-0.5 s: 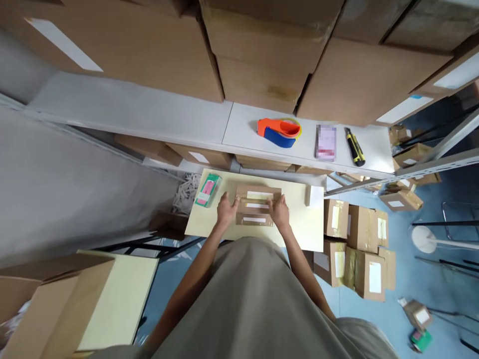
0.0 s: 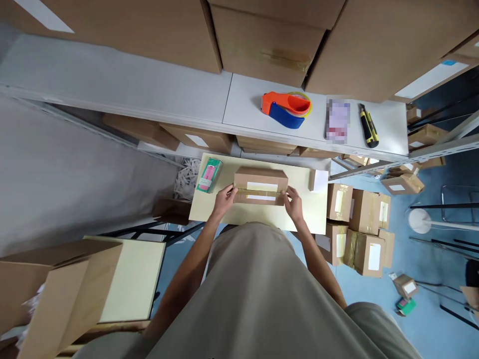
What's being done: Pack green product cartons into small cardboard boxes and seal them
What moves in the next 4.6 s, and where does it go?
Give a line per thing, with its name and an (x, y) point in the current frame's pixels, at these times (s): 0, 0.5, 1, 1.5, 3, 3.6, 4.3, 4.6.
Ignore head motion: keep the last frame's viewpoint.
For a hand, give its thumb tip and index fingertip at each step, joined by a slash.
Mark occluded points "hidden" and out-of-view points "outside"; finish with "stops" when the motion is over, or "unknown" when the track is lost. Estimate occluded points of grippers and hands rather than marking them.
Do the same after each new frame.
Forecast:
small cardboard box: (260, 186) (257, 193) (259, 183) (258, 199) (120, 334) (76, 335) (46, 356) (50, 356)
clear plastic wrap: hidden hidden hidden hidden (30, 317) (30, 317) (27, 326) (60, 303)
left hand: (237, 189)/(238, 189) (233, 202)/(235, 198) (232, 183)/(228, 177) (239, 199)/(234, 196) (145, 316)/(113, 333) (83, 356)/(98, 344) outside outside
right hand: (284, 190)/(280, 190) (282, 205)/(278, 203) (292, 194)/(286, 191) (275, 200)/(288, 197) (130, 321)/(146, 286) (89, 295)/(109, 271) (18, 329)/(9, 333) (41, 317)/(41, 314)

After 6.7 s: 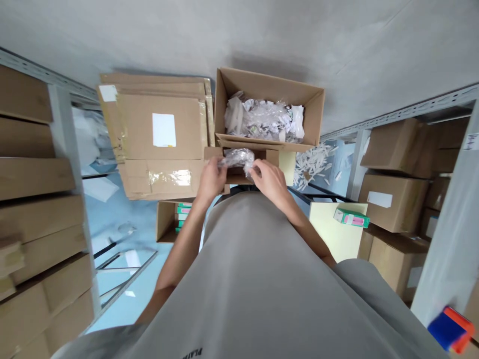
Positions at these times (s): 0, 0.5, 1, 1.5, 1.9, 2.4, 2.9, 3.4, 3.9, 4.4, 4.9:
small cardboard box: (243, 168) (243, 168) (261, 164) (257, 166) (268, 192) (319, 261) (356, 287) (365, 280) (363, 279) (384, 299) (395, 319)
green and pink product carton: (352, 218) (352, 218) (352, 218) (352, 218) (352, 218) (352, 218) (352, 218) (352, 218) (357, 219) (360, 247) (365, 283)
clear plastic wrap: (239, 160) (250, 164) (253, 162) (254, 164) (266, 182) (306, 242) (344, 268) (353, 265) (354, 266) (354, 266) hidden
left hand: (226, 165)/(226, 159) (233, 165)/(236, 153) (224, 162)/(210, 147) (221, 163)/(209, 152) (234, 178)/(232, 168) (291, 224)/(299, 216) (334, 246)/(347, 244) (352, 244)/(351, 241) (357, 231)/(358, 221) unknown
right hand: (252, 168)/(250, 169) (270, 164)/(274, 163) (282, 167)/(289, 160) (281, 165)/(282, 162) (295, 196)/(291, 196) (322, 269)/(316, 267) (344, 290)/(337, 285) (351, 290)/(344, 285) (354, 294)/(350, 289) (371, 308)/(365, 298) (366, 305)/(390, 313)

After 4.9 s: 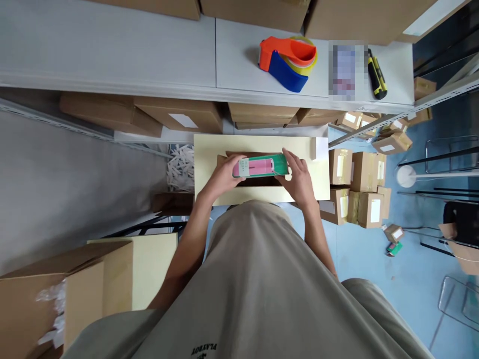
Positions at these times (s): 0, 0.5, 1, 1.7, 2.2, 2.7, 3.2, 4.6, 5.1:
small cardboard box: (254, 178) (254, 178) (263, 171) (217, 207) (123, 309) (127, 307) (138, 294) stops
green and pink product carton: (260, 166) (256, 170) (258, 175) (227, 202) (138, 296) (130, 304) stops
clear plastic wrap: hidden hidden hidden hidden (77, 302) (77, 302) hidden outside (96, 336)
left hand: (242, 179)/(245, 158) (237, 179)/(245, 161) (230, 173)/(217, 160) (193, 219)/(193, 212) (120, 339)/(123, 329) outside unknown
right hand: (278, 173)/(282, 147) (272, 178)/(271, 163) (281, 171)/(282, 169) (247, 185)/(248, 190) (128, 271)/(141, 265) (107, 289)/(118, 279) (97, 291)/(109, 280) outside (57, 354)/(73, 335)

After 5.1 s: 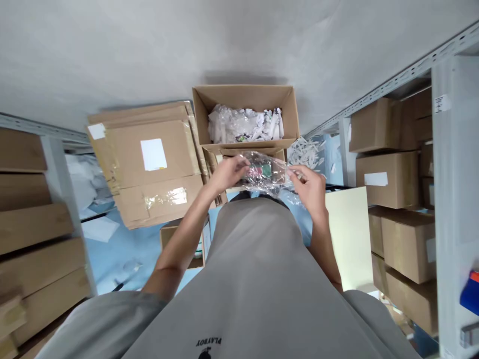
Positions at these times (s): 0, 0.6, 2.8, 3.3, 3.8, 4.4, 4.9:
small cardboard box: (253, 170) (253, 170) (254, 174) (336, 223) (360, 255) stops
green and pink product carton: (257, 172) (257, 172) (255, 175) (333, 224) (354, 254) stops
clear plastic wrap: (264, 173) (255, 170) (255, 175) (333, 222) (354, 253) (358, 254) (358, 254)
left hand: (250, 167)/(250, 166) (234, 171)/(236, 171) unknown
right hand: (288, 171)/(286, 170) (272, 156)/(268, 157) (282, 170)/(277, 172) (355, 234)/(342, 233) (368, 270)/(362, 261) (349, 268)/(351, 266) (349, 267)/(354, 262)

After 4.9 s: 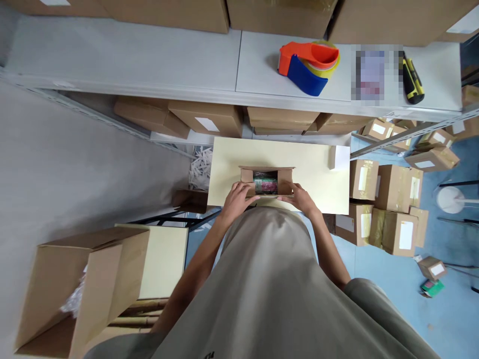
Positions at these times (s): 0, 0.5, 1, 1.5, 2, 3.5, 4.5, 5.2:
orange and blue tape dispenser: (308, 67) (308, 67) (308, 67) (305, 66) (280, 151) (263, 197) (263, 197) (272, 183)
left hand: (259, 197)/(255, 189) (248, 187)/(250, 171) (249, 184)/(253, 179) (298, 97)/(304, 89) (264, 178)/(263, 175) (252, 187)/(253, 188) (252, 189)/(252, 193) (234, 177)/(233, 180)
right hand: (278, 198)/(283, 183) (289, 186)/(287, 170) (288, 184)/(286, 174) (304, 80)/(309, 58) (273, 163)/(278, 155) (270, 209)/(267, 195) (264, 204)/(275, 201) (271, 188)/(283, 186)

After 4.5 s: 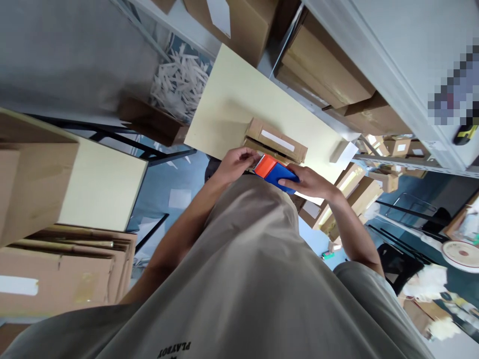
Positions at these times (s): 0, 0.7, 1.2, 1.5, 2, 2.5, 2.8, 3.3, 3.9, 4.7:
small cardboard box: (275, 147) (275, 147) (275, 147) (275, 147) (275, 147) (275, 147) (275, 147) (272, 150) (276, 134) (276, 136)
orange and blue tape dispenser: (275, 173) (290, 160) (287, 158) (307, 167) (338, 181) (315, 170) (311, 166) (312, 169) (312, 169) (300, 175)
left hand: (263, 156)/(257, 159) (240, 128)/(235, 131) (248, 133)/(239, 130) (249, 136)/(241, 135) (247, 136)/(241, 136) (247, 136)/(241, 136) (246, 136)/(243, 135) (261, 146)/(248, 139) (243, 145)/(242, 137) (257, 188)/(261, 180)
right hand: (276, 181)/(282, 180) (286, 165)/(295, 167) (282, 163)/(285, 158) unknown

